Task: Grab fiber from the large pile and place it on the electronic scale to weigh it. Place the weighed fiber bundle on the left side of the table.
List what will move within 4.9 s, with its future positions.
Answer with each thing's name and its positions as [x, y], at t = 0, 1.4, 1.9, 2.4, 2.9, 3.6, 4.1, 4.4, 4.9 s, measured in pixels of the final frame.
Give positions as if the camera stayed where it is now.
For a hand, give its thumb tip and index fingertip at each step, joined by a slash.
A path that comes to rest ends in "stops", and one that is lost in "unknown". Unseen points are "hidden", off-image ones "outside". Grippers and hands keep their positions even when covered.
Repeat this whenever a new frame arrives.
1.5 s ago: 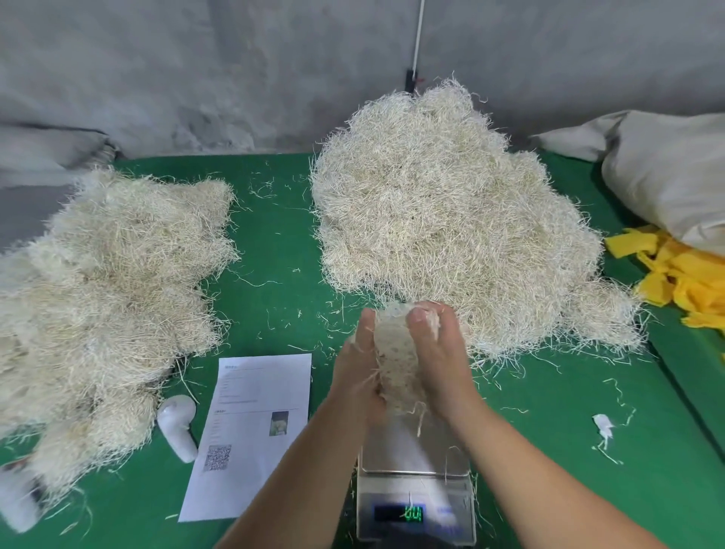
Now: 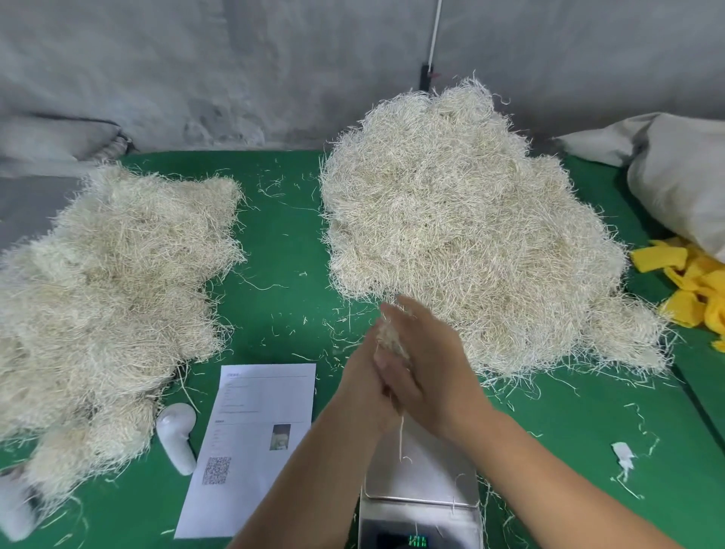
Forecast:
pale straw fiber bundle: hidden hidden hidden hidden hidden [450, 326] [439, 319] [429, 317] [417, 313]
left hand: [389, 326]/[413, 335] [188, 295]/[159, 265] [262, 291]/[249, 254] [429, 368]/[433, 341] [443, 382]/[424, 319] [439, 312]/[454, 310] [452, 324]/[455, 348] unknown
right hand: [381, 348]/[384, 305] [333, 341]/[341, 305] [353, 329]/[366, 291] [471, 393]/[484, 336] [457, 357]/[455, 364] [457, 342]/[472, 303] [500, 320]/[478, 281] [487, 311]/[490, 284] [465, 312]/[467, 282]

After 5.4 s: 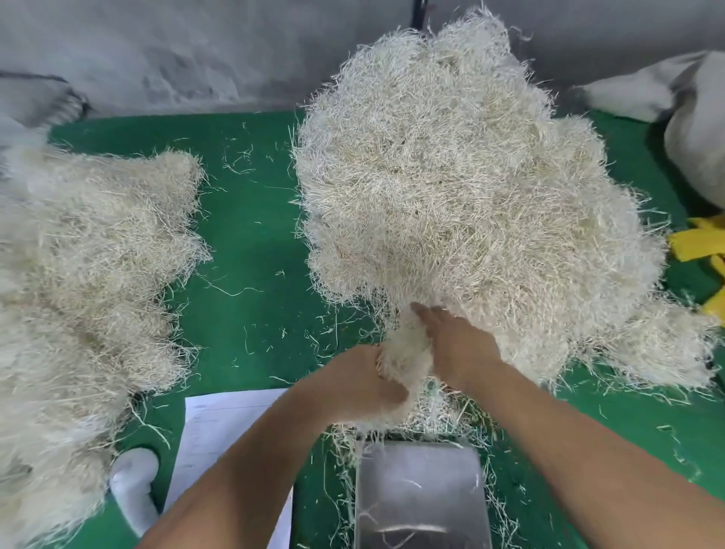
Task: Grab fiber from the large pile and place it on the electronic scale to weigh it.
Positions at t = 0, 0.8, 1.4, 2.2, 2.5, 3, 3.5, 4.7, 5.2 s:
pale straw fiber bundle: [404, 360] [384, 425] [361, 377] [264, 439] [328, 434] [455, 448] [423, 497] outside [414, 546]
left hand: [402, 390]/[408, 383] [371, 425]/[366, 437] [385, 411]/[376, 379] [288, 452]/[270, 447] [370, 466]/[356, 432] [359, 474]/[361, 451] [404, 469]/[392, 465] outside/[419, 519] [380, 548]/[364, 471]
right hand: [449, 352]/[417, 301] [518, 309]/[509, 291] [393, 402]/[405, 308] [484, 337]/[505, 290] [488, 384]/[503, 330] [476, 467]/[481, 412] [462, 501]/[447, 463] outside/[451, 510] outside/[459, 526]

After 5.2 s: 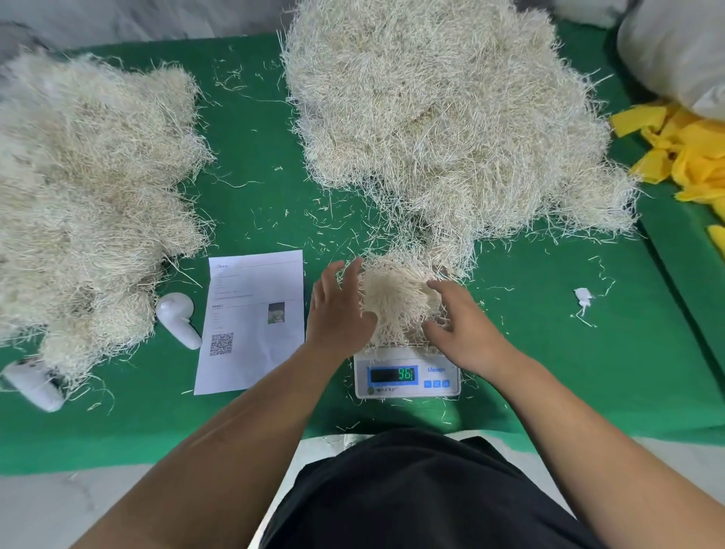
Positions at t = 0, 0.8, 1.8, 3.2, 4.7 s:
pale straw fiber bundle: [395, 301] [379, 259] [395, 249] [402, 268] [405, 204]
left hand: [372, 312]/[358, 260] [374, 245]/[367, 239] [371, 197]/[367, 208] [387, 214]/[432, 234] [412, 188]/[428, 192]
right hand: [425, 324]/[426, 283] [386, 270]/[394, 234] [409, 208]/[433, 202] [387, 205]/[376, 214] [406, 178]/[386, 185]

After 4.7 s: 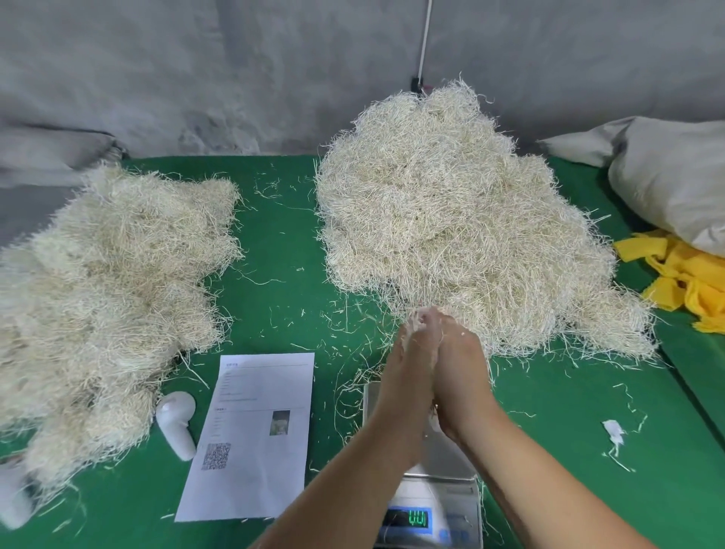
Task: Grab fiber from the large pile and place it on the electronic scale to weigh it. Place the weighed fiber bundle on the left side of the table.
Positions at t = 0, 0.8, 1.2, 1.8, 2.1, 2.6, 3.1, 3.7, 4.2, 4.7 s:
pale straw fiber bundle: [424, 340] [438, 351] [425, 353] [346, 323] hidden hidden hidden hidden hidden hidden
pale straw fiber bundle: hidden hidden hidden hidden hidden hidden hidden [430, 302] [404, 294] [387, 257]
left hand: [432, 329]/[447, 326] [380, 319]/[375, 306] [426, 318]/[448, 344] [355, 307]/[352, 306] [198, 279]/[173, 246] [266, 292]/[253, 259] [418, 383]/[419, 364] [430, 328]/[440, 309] [401, 298]/[408, 284] [405, 269]/[417, 282]
right hand: [425, 313]/[406, 322] [462, 327]/[451, 329] [419, 326]/[413, 307] [374, 325]/[369, 310] [348, 325]/[346, 302] [375, 327]/[375, 299] [450, 383]/[456, 361] [434, 309]/[424, 310] [424, 318]/[424, 271] [458, 314]/[442, 275]

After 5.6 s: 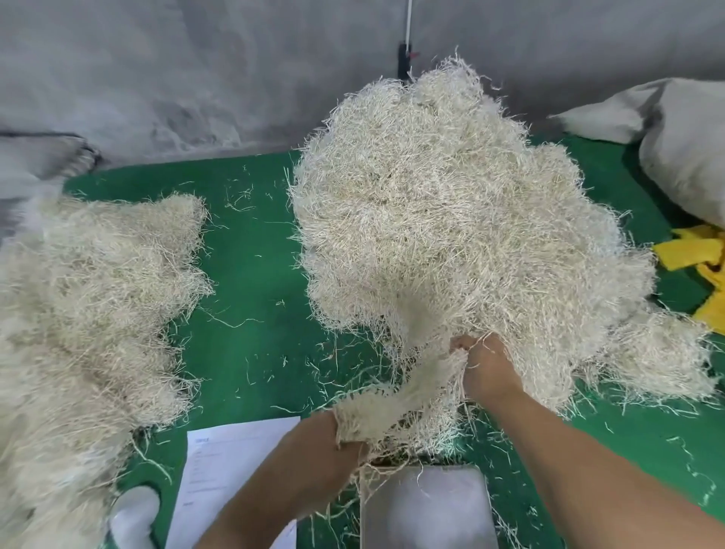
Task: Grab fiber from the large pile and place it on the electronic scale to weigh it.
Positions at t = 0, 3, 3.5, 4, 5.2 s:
pale straw fiber bundle: [374, 415] [420, 512] [419, 511] [430, 506] [438, 535]
left hand: [369, 440]/[379, 452] [396, 496]/[400, 489] [344, 529]/[333, 496] outside/[418, 495] outside/[416, 519]
right hand: [479, 366]/[459, 332] [423, 506]/[435, 450] outside/[455, 468] outside/[431, 512] outside/[453, 500]

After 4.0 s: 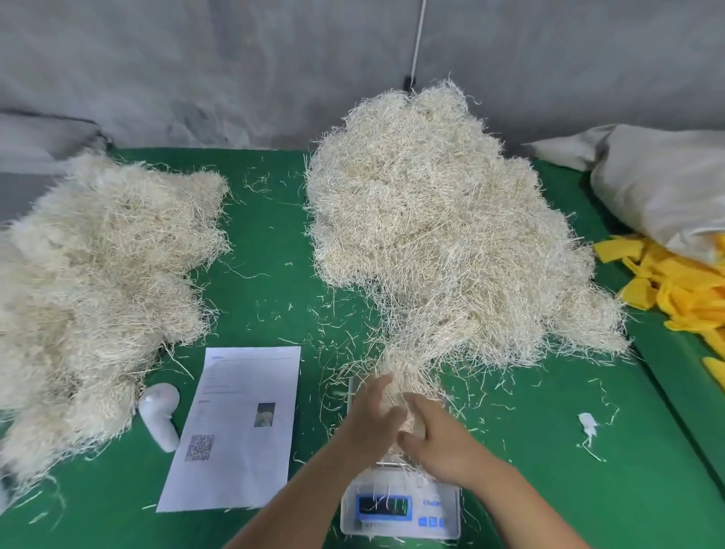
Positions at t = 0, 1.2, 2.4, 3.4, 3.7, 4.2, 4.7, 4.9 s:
pale straw fiber bundle: [402, 396] [396, 424] [414, 355] stops
left hand: [405, 406]/[395, 372] [385, 420]/[393, 379] [428, 354]/[401, 317] [422, 300]/[412, 329] [417, 314]/[413, 344] [375, 345]/[370, 367] [406, 342]/[399, 317] [425, 347]/[405, 300]
right hand: [395, 435]/[403, 387] [404, 419]/[420, 373] [439, 344]/[436, 333] [477, 309]/[460, 291] [478, 308]/[464, 290] [504, 322]/[509, 313] [464, 299]/[467, 313] [454, 316]/[448, 314]

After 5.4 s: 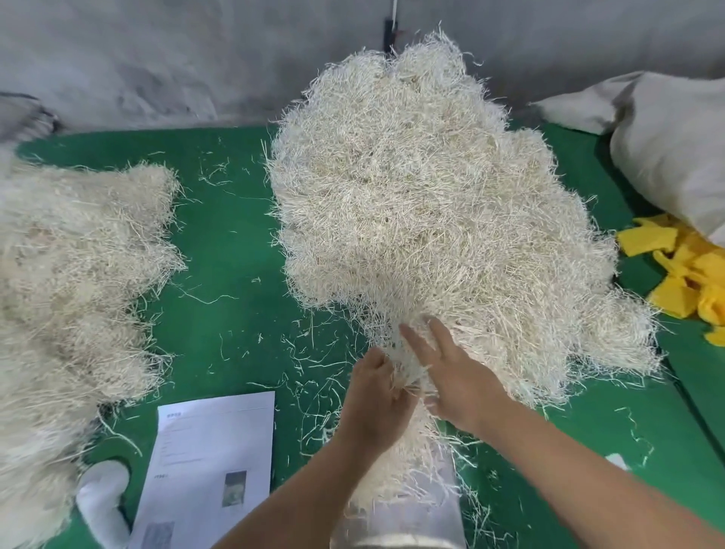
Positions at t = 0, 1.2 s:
left hand: [416, 377]/[416, 386] [400, 426]/[412, 423]
right hand: [440, 399]/[407, 322] [476, 342]/[478, 336]

